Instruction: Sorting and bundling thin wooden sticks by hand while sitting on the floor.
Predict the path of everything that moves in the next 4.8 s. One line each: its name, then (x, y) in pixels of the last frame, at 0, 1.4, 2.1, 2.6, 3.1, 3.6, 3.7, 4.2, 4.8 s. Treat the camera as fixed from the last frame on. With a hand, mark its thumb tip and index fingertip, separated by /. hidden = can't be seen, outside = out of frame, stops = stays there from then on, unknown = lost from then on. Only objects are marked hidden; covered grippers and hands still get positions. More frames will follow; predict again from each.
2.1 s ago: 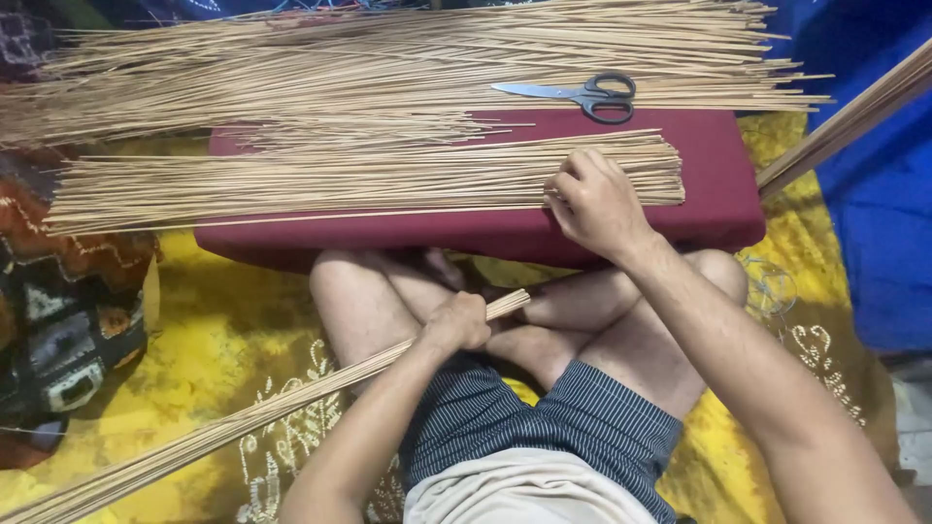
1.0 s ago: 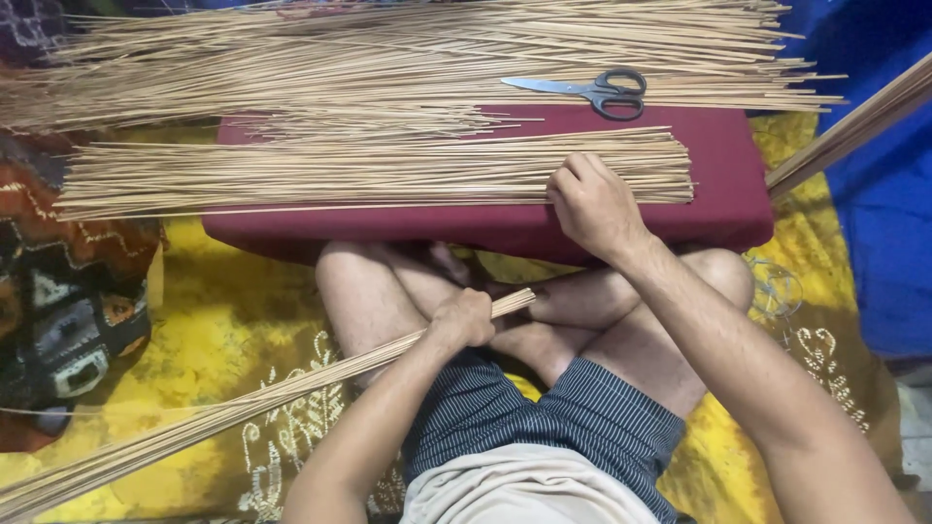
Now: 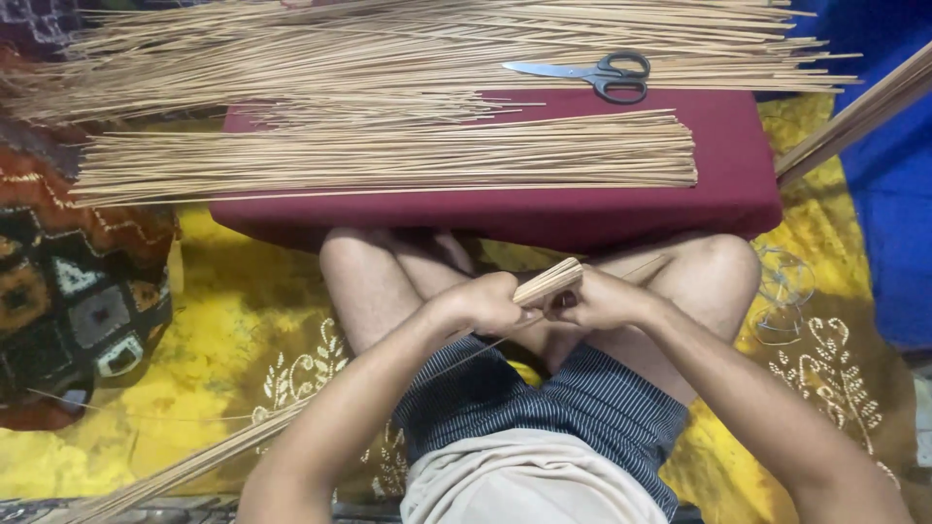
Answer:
bundle of thin wooden sticks: (309, 408) (356, 366) (370, 369) (367, 368) (369, 365) (296, 394) (301, 394) (297, 376) (302, 383)
thin wooden stick: (422, 384) (429, 324) (448, 344) (446, 353) hidden hidden hidden hidden hidden
left hand: (532, 318)/(506, 327) (514, 284)/(490, 298) (550, 288)/(523, 294) (546, 299)/(520, 296) (546, 300)/(531, 309) (543, 348)/(525, 333) (564, 345)/(543, 329) (543, 340)/(532, 319) (539, 336)/(510, 342)
right hand: (555, 319)/(550, 313) (588, 255)/(594, 238) (556, 272)/(577, 243) (557, 269)/(579, 240) (571, 265)/(581, 239) (666, 211)/(586, 213) (621, 227)/(538, 246) (562, 328)/(564, 318) (568, 313)/(580, 299)

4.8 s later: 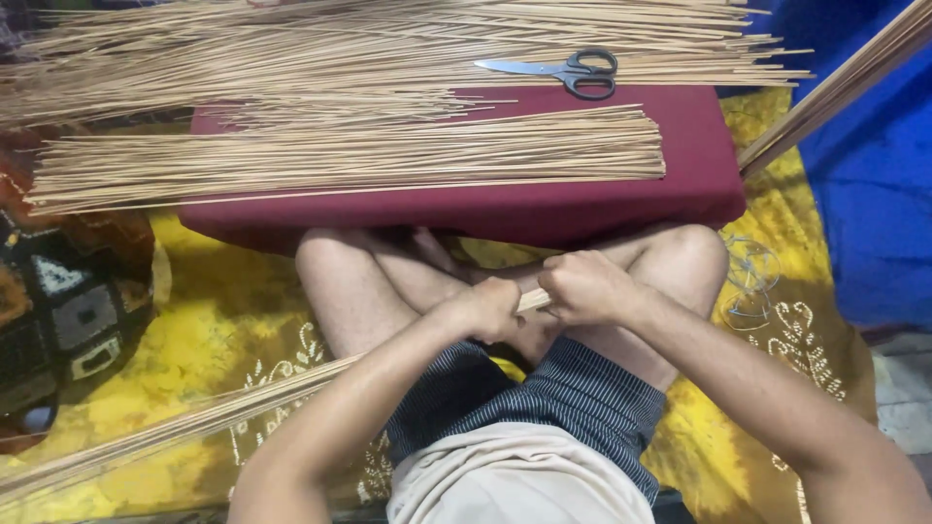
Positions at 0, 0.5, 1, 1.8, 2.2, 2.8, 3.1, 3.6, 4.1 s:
bundle of thin wooden sticks: (284, 390) (288, 401) (279, 370) (278, 392) (284, 397) (278, 397) (281, 394) (280, 385) (273, 373)
left hand: (521, 331)/(493, 338) (524, 324)/(498, 329) (506, 313)/(495, 300) (509, 321)/(509, 304) (516, 320)/(503, 315) (501, 314)/(494, 311) (508, 320)/(498, 322) (497, 331)/(495, 333) (471, 319)/(467, 322)
right hand: (548, 308)/(559, 293) (535, 271)/(554, 270) (545, 307)/(559, 297) (543, 308)/(549, 296) (522, 262)/(544, 266) (538, 301)/(551, 290) (529, 281)/(538, 273) (563, 215)/(508, 254) (529, 243)/(528, 236)

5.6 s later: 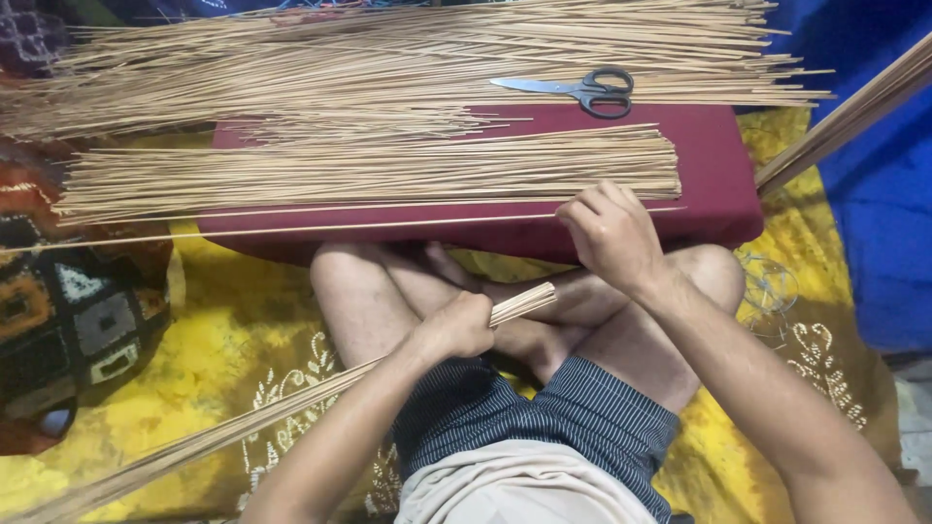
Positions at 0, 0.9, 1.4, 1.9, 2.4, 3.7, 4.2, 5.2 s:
bundle of thin wooden sticks: (284, 408) (306, 398) (310, 385) (335, 377) (336, 377) (293, 386) (292, 376) (282, 385)
thin wooden stick: (342, 227) (321, 356) (372, 362) (450, 336) (451, 341) hidden hidden hidden
left hand: (487, 336)/(479, 336) (488, 322)/(478, 317) (529, 297)/(486, 308) (555, 302)/(523, 292) (555, 307)/(525, 298) (544, 349)/(514, 323) (513, 344)/(511, 338) (506, 320)/(499, 317)
right hand: (563, 213)/(564, 217) (565, 311)/(555, 306) (611, 267)/(618, 243) (566, 274)/(586, 246) (562, 276)/(587, 246) (569, 312)/(575, 301) (561, 328)/(570, 314) (546, 317)/(559, 305)

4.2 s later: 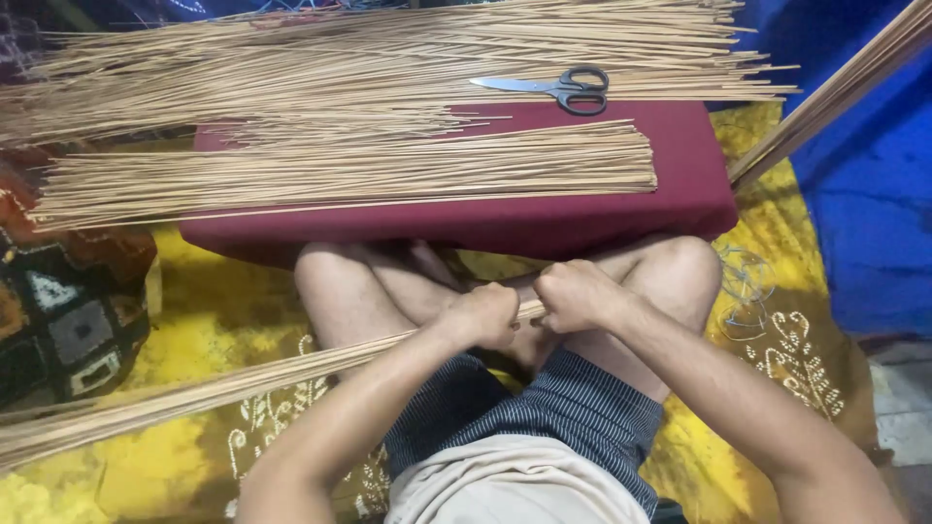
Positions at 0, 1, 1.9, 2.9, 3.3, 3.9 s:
bundle of thin wooden sticks: (284, 374) (274, 383) (286, 354) (250, 396) stops
left hand: (504, 337)/(501, 332) (496, 314)/(489, 311) (503, 328)/(494, 325) (462, 317)/(452, 314) stops
right hand: (550, 320)/(559, 306) (535, 310)/(548, 299) (575, 224)/(516, 256) (535, 188)/(529, 174) (534, 187)/(534, 184) (553, 197)/(552, 196)

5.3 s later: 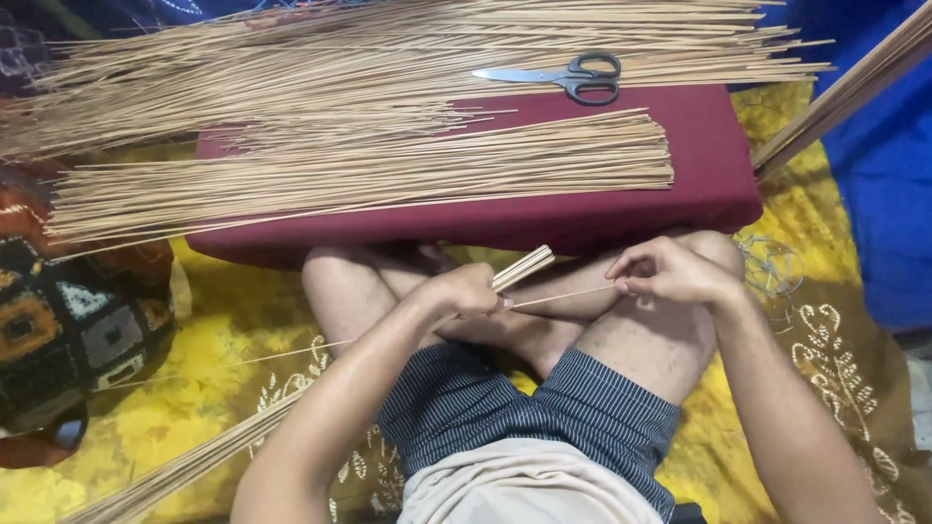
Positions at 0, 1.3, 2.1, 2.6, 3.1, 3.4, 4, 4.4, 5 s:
bundle of thin wooden sticks: (299, 403) (369, 367) (305, 395) (318, 424) (324, 420) (323, 426) (331, 429) (333, 414) (380, 386)
thin wooden stick: (349, 342) (475, 336) hidden hidden hidden hidden hidden hidden hidden
thin wooden stick: hidden hidden hidden hidden (343, 215) (338, 236) (474, 271) (500, 304) (473, 344)
left hand: (500, 312)/(479, 320) (582, 299)/(554, 296) (544, 307)/(513, 302) (462, 311)/(442, 310) (465, 321)/(444, 318) (479, 331)/(460, 322) (484, 331)/(463, 324) (496, 322)/(469, 322) (496, 298)/(480, 311)
right hand: (624, 291)/(611, 281) (603, 265)/(618, 245) (614, 239)/(609, 225) (523, 184)/(522, 186) (530, 187)/(532, 188) (544, 227)/(541, 226) (560, 252)/(560, 247) (538, 279)/(532, 280) (532, 302)/(520, 302)

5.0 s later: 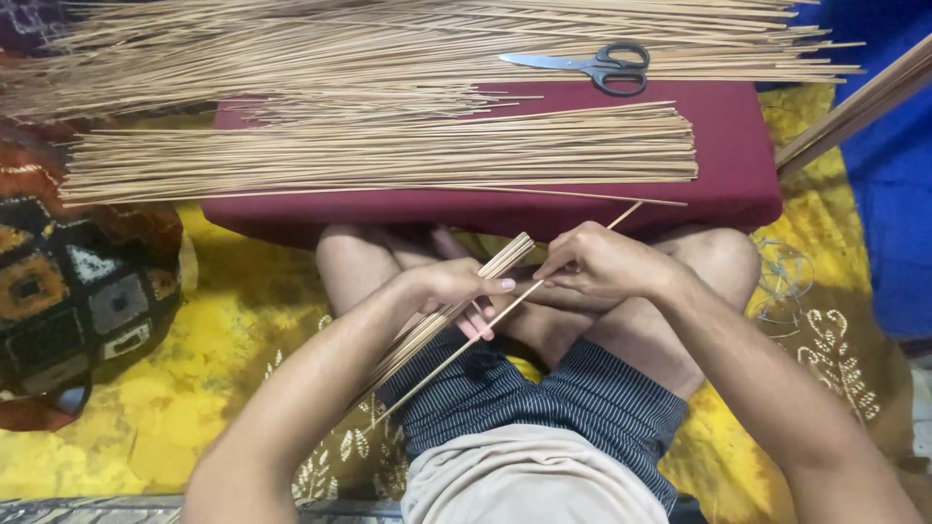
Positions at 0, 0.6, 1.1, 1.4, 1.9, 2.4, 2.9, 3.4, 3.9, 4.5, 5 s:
bundle of thin wooden sticks: (390, 364) (396, 375) (421, 374) (429, 375) (367, 410) (290, 413) (301, 406) (290, 400) (303, 395) (299, 405) (290, 406)
thin wooden stick: (488, 326) (469, 322) (465, 336) (451, 358) hidden hidden hidden hidden hidden hidden hidden
left hand: (511, 283)/(494, 296) (508, 298)/(489, 311) (528, 280)/(518, 296) (538, 284)/(529, 297) (560, 354)/(524, 358) (529, 355)/(504, 349) (539, 336)/(510, 329) (516, 325)/(501, 339) (533, 329)/(516, 329) (519, 343)/(498, 355) (509, 340)/(491, 347)
right hand: (550, 287)/(538, 287) (601, 256)/(589, 249) (555, 256)/(568, 229) (545, 262)/(559, 232) (622, 221)/(550, 237) (545, 340)/(523, 286) (553, 300)/(555, 293) (547, 321)/(561, 298) (547, 293)/(556, 282) (545, 318)/(562, 307) (538, 314)/(548, 292)

